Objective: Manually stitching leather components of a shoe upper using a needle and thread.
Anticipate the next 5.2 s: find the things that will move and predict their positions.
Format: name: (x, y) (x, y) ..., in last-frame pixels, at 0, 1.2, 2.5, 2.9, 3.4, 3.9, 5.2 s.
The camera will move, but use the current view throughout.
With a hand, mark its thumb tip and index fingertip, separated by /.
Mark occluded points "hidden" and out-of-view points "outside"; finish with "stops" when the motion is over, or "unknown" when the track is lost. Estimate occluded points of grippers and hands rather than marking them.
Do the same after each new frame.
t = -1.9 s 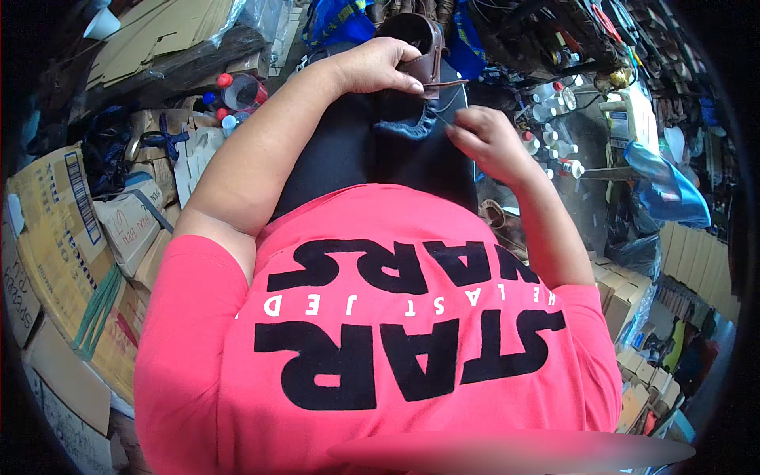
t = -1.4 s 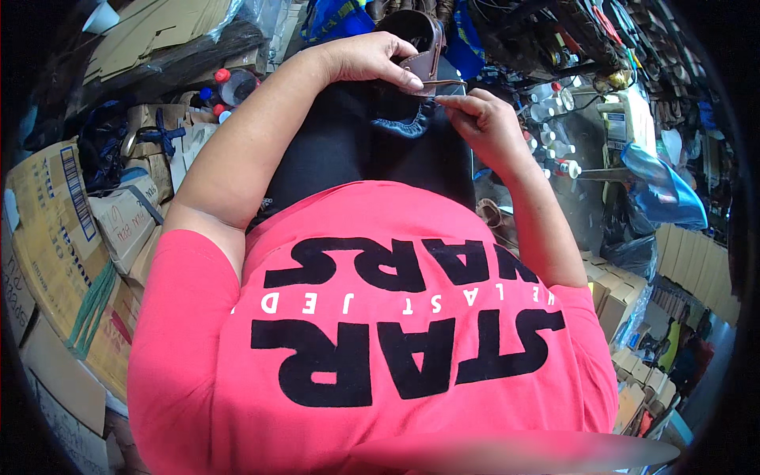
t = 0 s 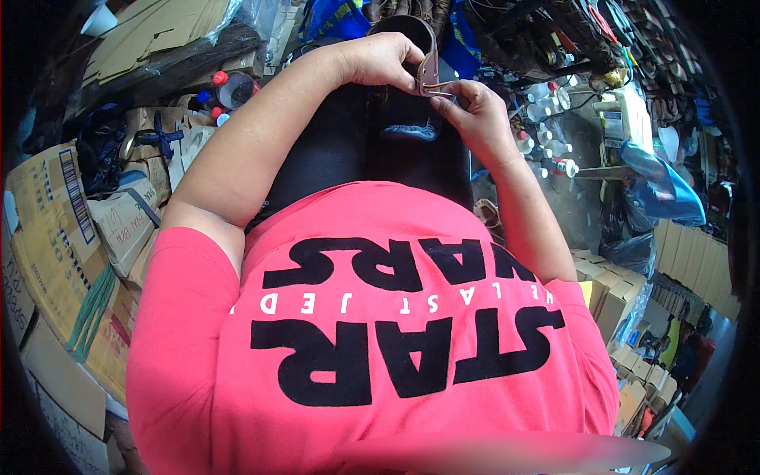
brown and dark blue leather shoe upper: (411, 77) (414, 80) (412, 84) (414, 85) (421, 81) (433, 88) (401, 76)
sewing needle with thread: (435, 97) (442, 102) (458, 88) (445, 104) (446, 103) (460, 108) (380, 100)
left hand: (414, 93)/(423, 83) (421, 96)/(428, 85) (438, 88)/(429, 87) (433, 91)/(432, 86) (432, 96)/(438, 83) (446, 100)/(457, 87) (348, 102)/(359, 93)
right hand: (437, 101)/(444, 91) (439, 107)/(446, 104) (472, 92)/(463, 91) (464, 118)/(458, 105) (463, 116)/(457, 105) (468, 118)/(461, 109) (448, 109)/(439, 66)

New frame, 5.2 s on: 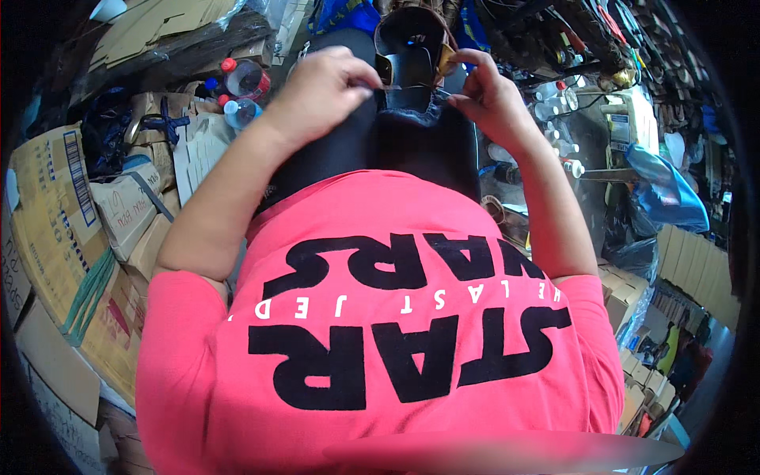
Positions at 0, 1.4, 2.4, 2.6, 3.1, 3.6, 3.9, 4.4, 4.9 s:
brown and dark blue leather shoe upper: (412, 67) (428, 70) (418, 69) stops
sewing needle with thread: (391, 88) (422, 68) (422, 85) (422, 85) (423, 86) (424, 82) (419, 85) (429, 89) (423, 89)
left hand: (358, 89)/(370, 80) (404, 71)/(407, 65) (400, 79)/(408, 76) (398, 79)/(407, 77) (405, 84)/(412, 78) (402, 83)/(411, 74) (405, 87)/(408, 75) (419, 92)/(419, 74) (404, 84)/(408, 79)
right hand: (458, 101)/(450, 58) (467, 94)/(474, 71) (457, 90)/(461, 65) (458, 91)/(460, 65) (453, 93)/(453, 73) (450, 95)/(446, 85) (446, 98)/(443, 86) (442, 94)/(440, 84) (438, 95)/(447, 93)

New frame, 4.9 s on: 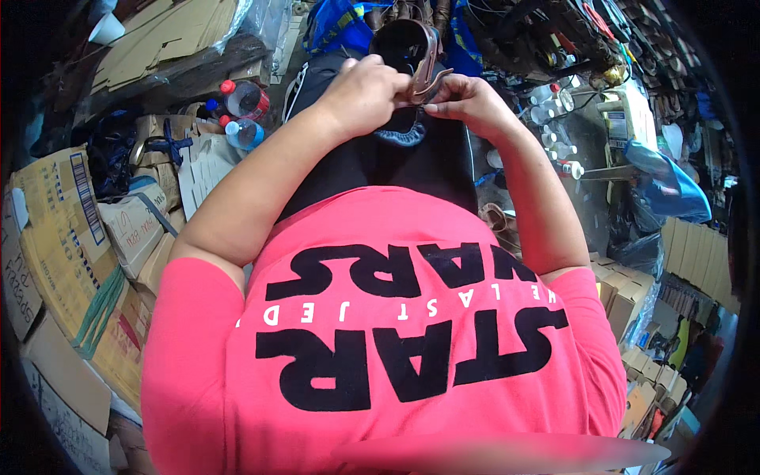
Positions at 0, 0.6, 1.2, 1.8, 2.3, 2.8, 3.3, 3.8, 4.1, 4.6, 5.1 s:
sewing needle with thread: (414, 103) (415, 104) (422, 101) (518, 75) (577, 130) (449, 90) (436, 103) (435, 106) (447, 107) (466, 111) (487, 115)
left hand: (396, 100)/(400, 95) (402, 105)/(408, 99) (389, 104)/(396, 102) (275, 71)/(279, 75) (233, 133)/(228, 128) (398, 92)/(405, 57) (420, 100)/(421, 86) (409, 101)/(414, 101) (407, 102)/(414, 100) (408, 93)/(423, 79) (351, 138)/(355, 120)
right hand: (430, 109)/(439, 106) (473, 105)/(475, 103) (443, 107)/(435, 101) (537, 82)/(526, 77) (592, 120)/(586, 117) (458, 97)/(453, 88) (446, 107)/(440, 101) (450, 114)/(440, 104) (448, 113)/(436, 109) (439, 107)/(431, 103) (543, 104)/(526, 105)

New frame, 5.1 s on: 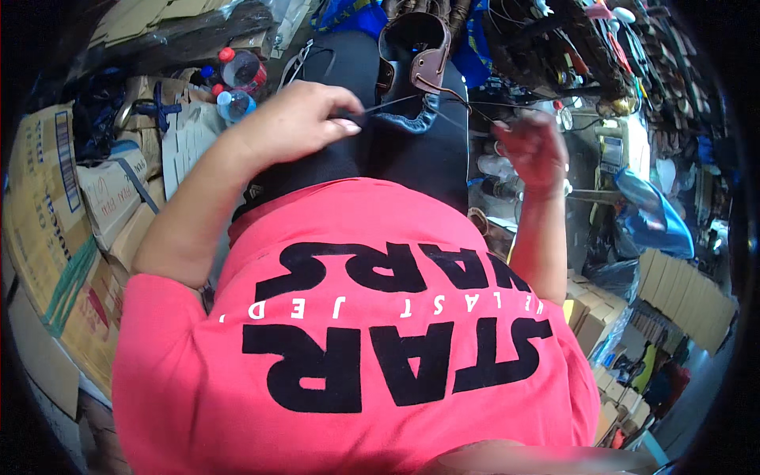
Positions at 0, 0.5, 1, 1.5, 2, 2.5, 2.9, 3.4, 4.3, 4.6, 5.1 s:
brown and dark blue leather shoe upper: (413, 71) (413, 71) (413, 71) (420, 78) (425, 78) (420, 76) (418, 74) (419, 75) (448, 94) stops
sewing needle with thread: (493, 122) (472, 115) (484, 139) (490, 92) (448, 120) (443, 104) (437, 101) (441, 100) (473, 117) stops
left hand: (348, 125)/(355, 106) (366, 7)/(358, 45) (283, 14)/(272, 47) (436, 71)/(431, 47) (420, 93)/(422, 78) (423, 99)/(422, 77) (390, 72)/(424, 37) (421, 94)/(437, 69) (454, 106)/(464, 102) stops
right hand: (552, 122)/(535, 120) (467, 120)/(471, 131) (483, 142)/(488, 153) (504, 100)/(494, 96) (454, 126)/(470, 133) (460, 120)/(455, 109) (455, 110)/(449, 100) (458, 106)/(455, 100) (481, 124)/(472, 114) stops

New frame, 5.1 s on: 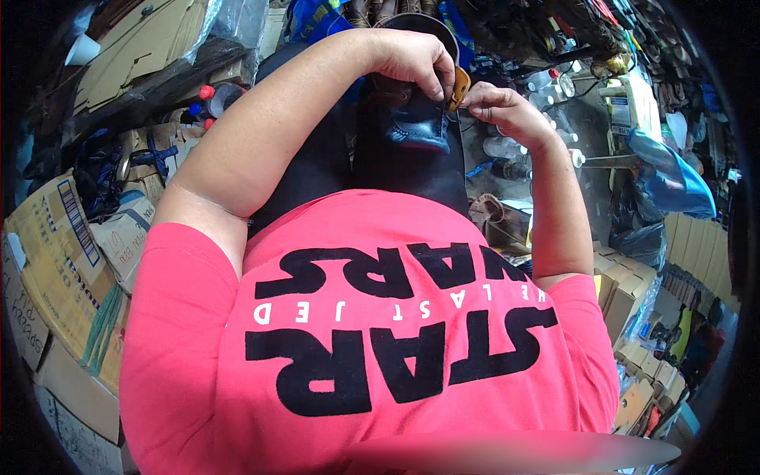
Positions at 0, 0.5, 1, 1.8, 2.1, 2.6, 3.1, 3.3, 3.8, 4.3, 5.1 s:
brown and dark blue leather shoe upper: (422, 93) (421, 92) (422, 91) (424, 92) (422, 92) (423, 93) (423, 92) (426, 93) (381, 70) (378, 74) (390, 70)
sewing needle with thread: (460, 108) (458, 103) (459, 103) (457, 106) (459, 102) (461, 110) (457, 110) (452, 102) (345, 16) (77, 74) (386, 89)
left hand: (438, 104)/(444, 97) (441, 101)/(444, 95) (444, 101)/(445, 95) (446, 100)/(447, 94) (445, 99)/(447, 95) (444, 102)/(449, 98) (439, 103)/(448, 96) (439, 102)/(449, 94) (322, 27)/(339, 8) (75, 92)/(80, 65) (367, 91)/(374, 84)
right hand: (471, 115)/(457, 105) (476, 111)/(462, 103) (479, 110)/(466, 102) (475, 115)/(463, 104) (479, 110)/(466, 102) (469, 112)/(464, 107) (466, 111)/(460, 105) (468, 107)/(462, 102) (414, 103)/(409, 85) (419, 97)/(405, 63) (423, 89)/(416, 59)

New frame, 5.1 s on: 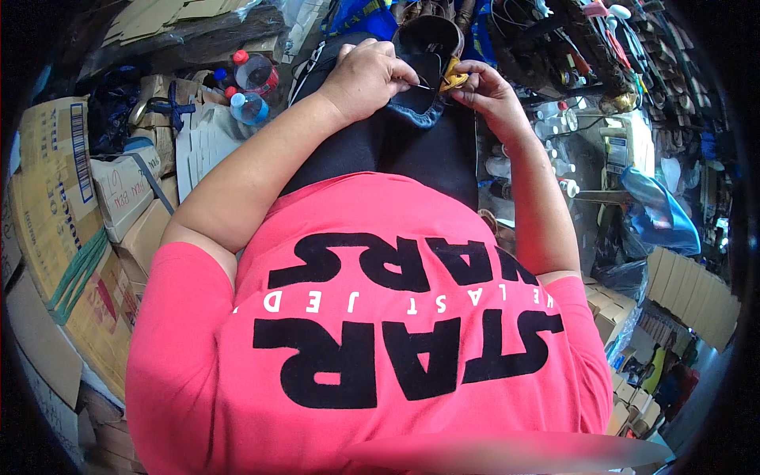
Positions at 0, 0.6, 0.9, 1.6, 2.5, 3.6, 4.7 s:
left hand: (405, 85)/(413, 80) (405, 83)/(412, 79) (405, 82)/(411, 79) (411, 95)/(416, 88) (412, 87)/(418, 84) (424, 92)/(429, 85) (417, 99)/(429, 92)
right hand: (454, 94)/(453, 67) (456, 95)/(454, 67) (456, 95)/(453, 68) (455, 94)/(455, 65) (451, 103)/(447, 91) (441, 100)/(443, 92) (491, 97)/(491, 98)

